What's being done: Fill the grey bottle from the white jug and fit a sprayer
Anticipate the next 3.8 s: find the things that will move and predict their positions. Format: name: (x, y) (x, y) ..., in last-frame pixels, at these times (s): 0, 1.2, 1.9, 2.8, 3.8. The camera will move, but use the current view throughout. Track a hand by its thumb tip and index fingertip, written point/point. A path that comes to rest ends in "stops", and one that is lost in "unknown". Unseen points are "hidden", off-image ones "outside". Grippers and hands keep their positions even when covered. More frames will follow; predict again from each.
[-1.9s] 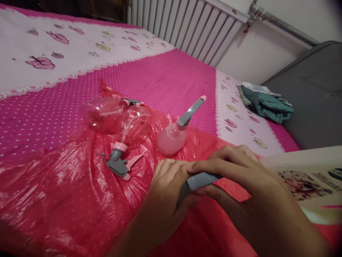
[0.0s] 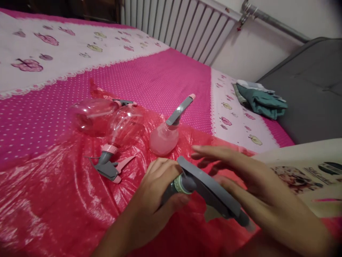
grey trigger sprayer head with green collar: (209, 191) (204, 203) (195, 171) (194, 167) (198, 178)
left hand: (194, 193)/(191, 188) (192, 188)/(193, 180) (196, 191)/(194, 178) (197, 189)/(188, 188) (194, 194)/(187, 188)
right hand: (214, 175)/(194, 154) (192, 179)/(178, 165) (178, 179)/(195, 179) (188, 171)/(193, 146) (204, 183)/(183, 164)

